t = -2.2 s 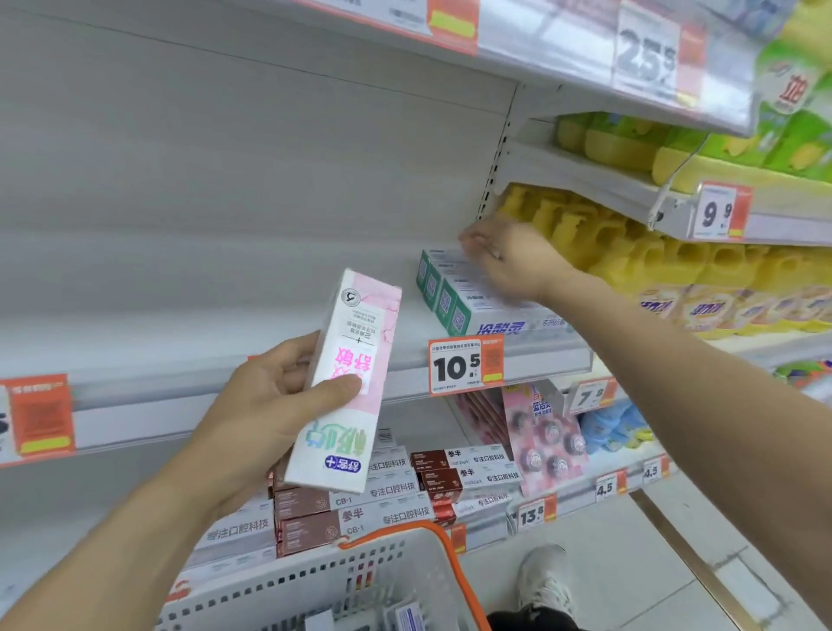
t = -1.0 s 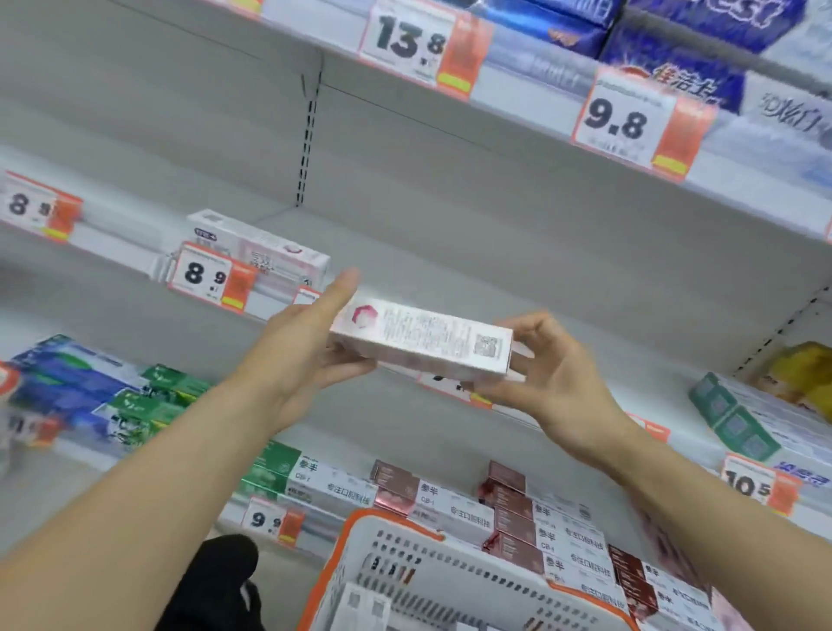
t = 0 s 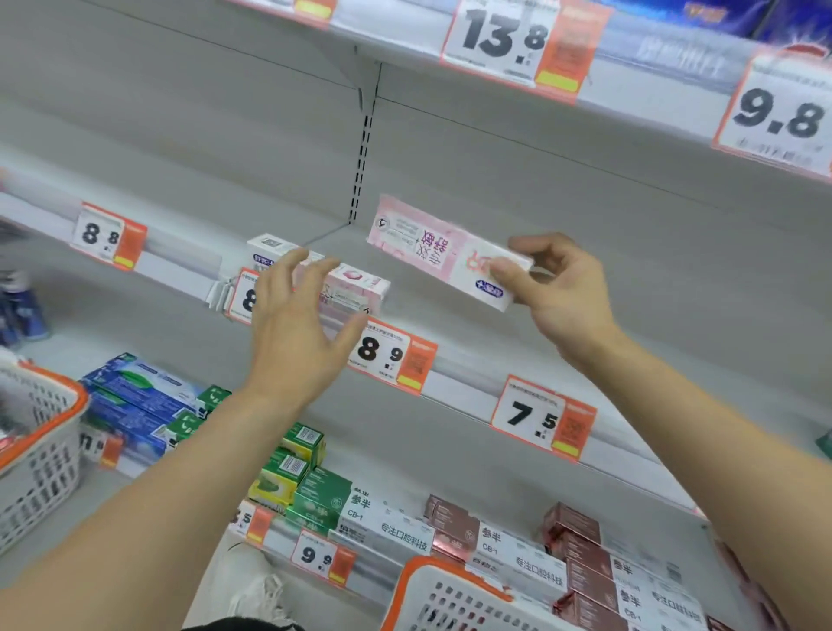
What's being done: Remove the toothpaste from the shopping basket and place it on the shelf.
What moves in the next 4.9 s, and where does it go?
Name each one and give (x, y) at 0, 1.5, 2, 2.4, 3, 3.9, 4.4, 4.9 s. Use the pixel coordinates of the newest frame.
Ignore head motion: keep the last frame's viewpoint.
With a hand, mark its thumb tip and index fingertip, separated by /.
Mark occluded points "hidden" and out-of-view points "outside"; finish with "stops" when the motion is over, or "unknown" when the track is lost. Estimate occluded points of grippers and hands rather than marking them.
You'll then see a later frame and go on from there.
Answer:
pink and white toothpaste box: (449, 254) (338, 247) (373, 273) stops
left hand: (361, 310)/(335, 260) (355, 342)/(354, 269) (376, 320)/(376, 276) (572, 612)/(565, 600) outside outside outside outside
right hand: (492, 266)/(509, 251) (353, 261)/(337, 241) (407, 250)/(404, 243) outside outside outside outside outside

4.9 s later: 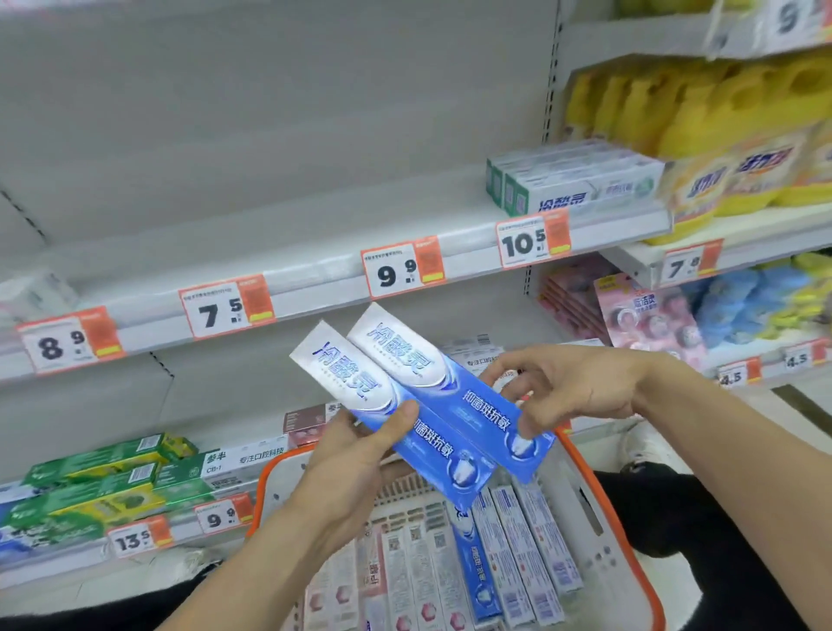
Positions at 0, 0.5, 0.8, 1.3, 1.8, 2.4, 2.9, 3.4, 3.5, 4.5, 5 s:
blue and white toothpaste box: (390, 414) (320, 308) (264, 278) (261, 260) (341, 164) (356, 216) (320, 223) (262, 236) (262, 235) (273, 230) hidden
blue and white toothpaste box: (452, 390) (369, 272) (357, 191) (362, 236) (357, 234) (357, 234) (314, 248) (253, 262) (253, 262) (262, 262) (262, 262)
blue and white toothpaste box: (473, 559) (473, 559) (473, 559) (473, 559) (473, 559) (473, 559) (473, 559) (473, 559) (473, 559) (473, 559) (452, 528)
left hand: (416, 415)/(413, 394) (346, 284)/(349, 274) (278, 262)/(273, 261) (269, 241)/(252, 249) (318, 234)/(271, 208) (305, 245)/(273, 238) (249, 259)/(249, 252) (200, 308)/(182, 261) (200, 307)/(183, 261) (364, 521)/(362, 518) (504, 592)/(478, 566)
right hand: (527, 437)/(485, 404) (401, 317)/(398, 276) (402, 202)/(382, 173) (388, 214)/(367, 190) (381, 146)/(369, 125) (393, 203)/(385, 203) (344, 246)/(342, 210) (293, 256)/(283, 220) (297, 258)/(285, 221) (451, 495)/(444, 464) (513, 612)/(499, 524)

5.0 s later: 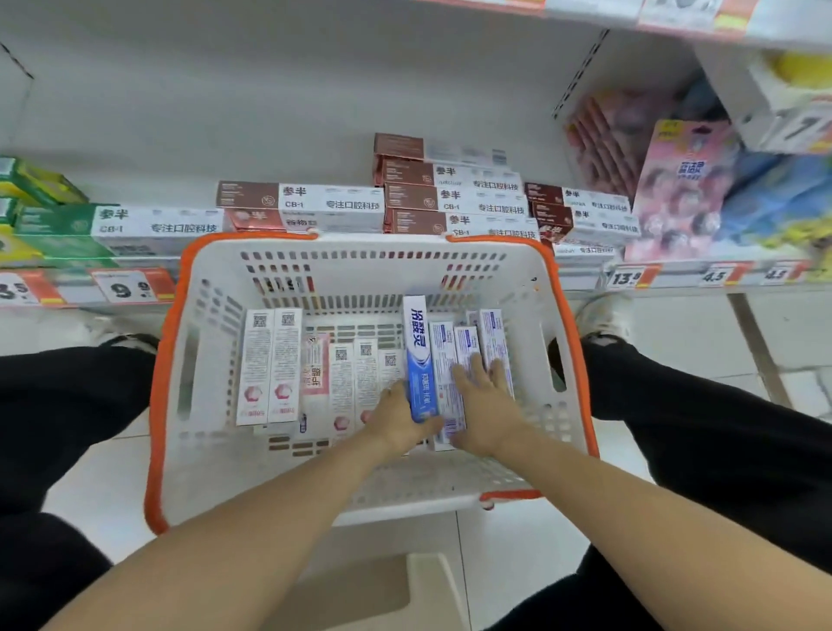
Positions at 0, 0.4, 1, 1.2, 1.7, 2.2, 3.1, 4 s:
blue and white toothpaste box: (419, 360) (407, 359) (372, 371) (371, 369) (371, 396) stops
white toothpaste box with blue lettering: (446, 377) (446, 377) (431, 363) (422, 386) (398, 369) (380, 379) (419, 348) outside
white toothpaste box with blue lettering: (468, 351) (468, 351) (468, 351) (468, 351) (468, 351) (465, 390) (464, 304) outside
left hand: (452, 421)/(429, 394) (415, 414)/(404, 392) (362, 410)/(355, 399) (360, 408)/(346, 391) (372, 327)/(366, 329) (359, 355)/(348, 354) (376, 304)/(378, 302) outside
right hand: (451, 434)/(458, 361) (459, 391)/(459, 354) (440, 414)/(432, 354) (424, 429)/(444, 391) (426, 376)/(421, 361) (445, 423)/(469, 405) (483, 340)/(459, 305) outside

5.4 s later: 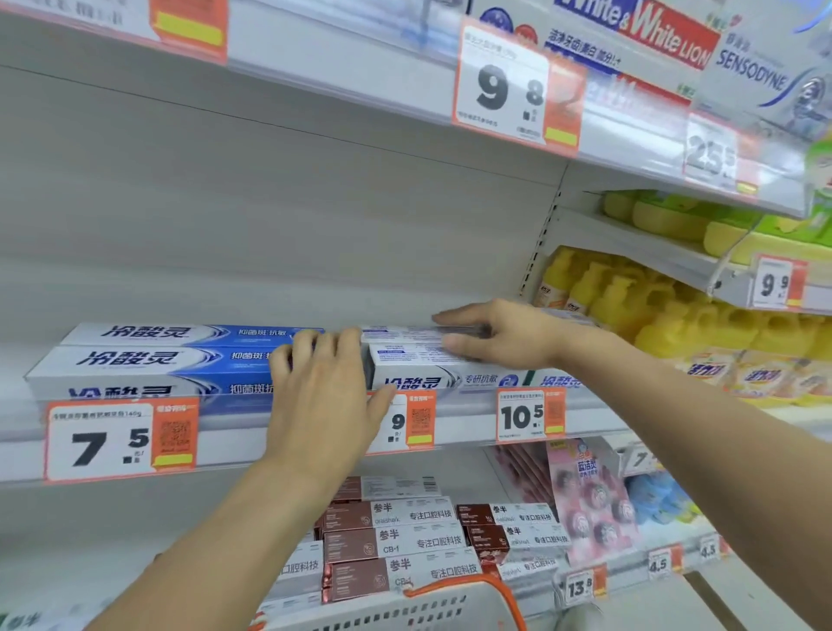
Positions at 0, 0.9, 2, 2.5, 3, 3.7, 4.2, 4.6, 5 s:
white toothpaste box with blue lettering: (422, 333) (445, 339) stops
left hand: (395, 381)/(358, 345) (448, 562)/(452, 556) outside outside outside outside outside outside outside
right hand: (445, 340)/(435, 319) (482, 572)/(466, 562) outside outside outside outside outside/(478, 627) outside/(420, 624) outside/(383, 622)

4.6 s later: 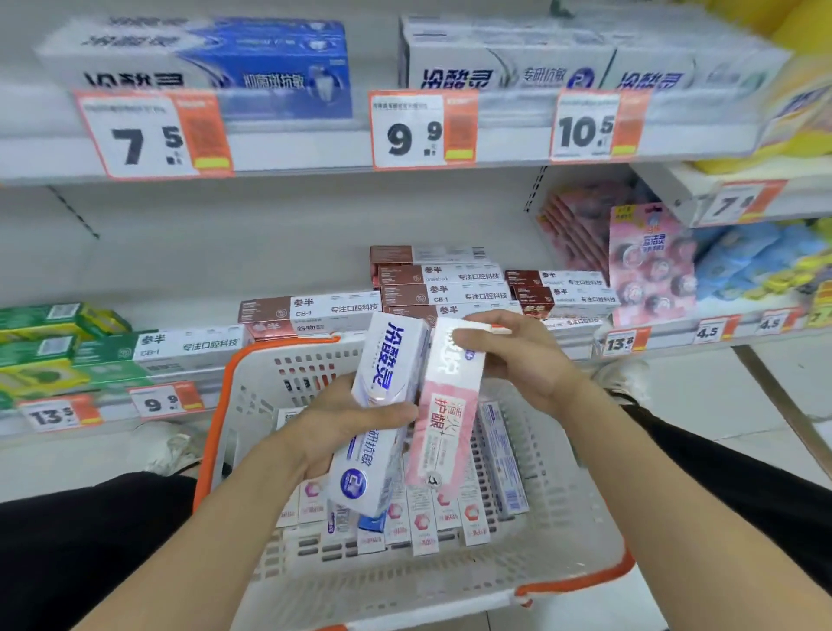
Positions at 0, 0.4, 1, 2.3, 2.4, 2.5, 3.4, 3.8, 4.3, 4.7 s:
white toothpaste box with blue lettering: (378, 414) (363, 379) outside outside outside outside outside outside (479, 1) (471, 18)
pink and white gum-care toothpaste box: (446, 403) (423, 352) (216, 22) (51, 76) (50, 78) (49, 80) (44, 129) stops
left hand: (422, 426)/(417, 394) (404, 372)/(403, 347) outside/(72, 85) outside outside outside outside outside (396, 63)/(395, 83) (422, 70)/(400, 90)
right hand: (450, 347)/(461, 329) (423, 345)/(426, 315) outside outside outside outside (258, 40)/(269, 12) outside outside outside

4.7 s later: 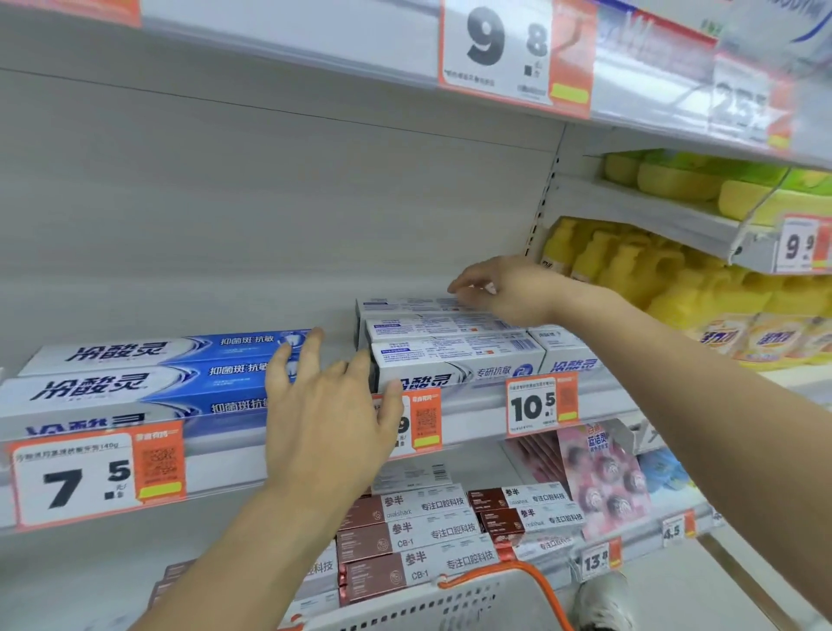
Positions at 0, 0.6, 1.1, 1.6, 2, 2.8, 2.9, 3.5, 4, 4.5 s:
blue and white toothpaste box: (175, 351) (177, 347) (248, 341) (243, 343) (241, 345) (171, 368) stops
blue and white toothpaste box: (156, 401) (137, 399) (228, 388) (227, 389) (228, 384) (224, 400) stops
white toothpaste box with blue lettering: (422, 307) (402, 309) (402, 309) (402, 309) (402, 309) hidden hidden hidden hidden hidden
left hand: (390, 380)/(366, 379) (315, 384)/(259, 345) (367, 381)/(318, 323) (346, 399)/(323, 324) (347, 401)/(315, 325) outside outside outside outside outside
right hand: (458, 293)/(449, 293) (417, 347)/(411, 308) (405, 373)/(409, 312) (377, 405)/(399, 307) (362, 401)/(397, 310) outside outside outside outside outside

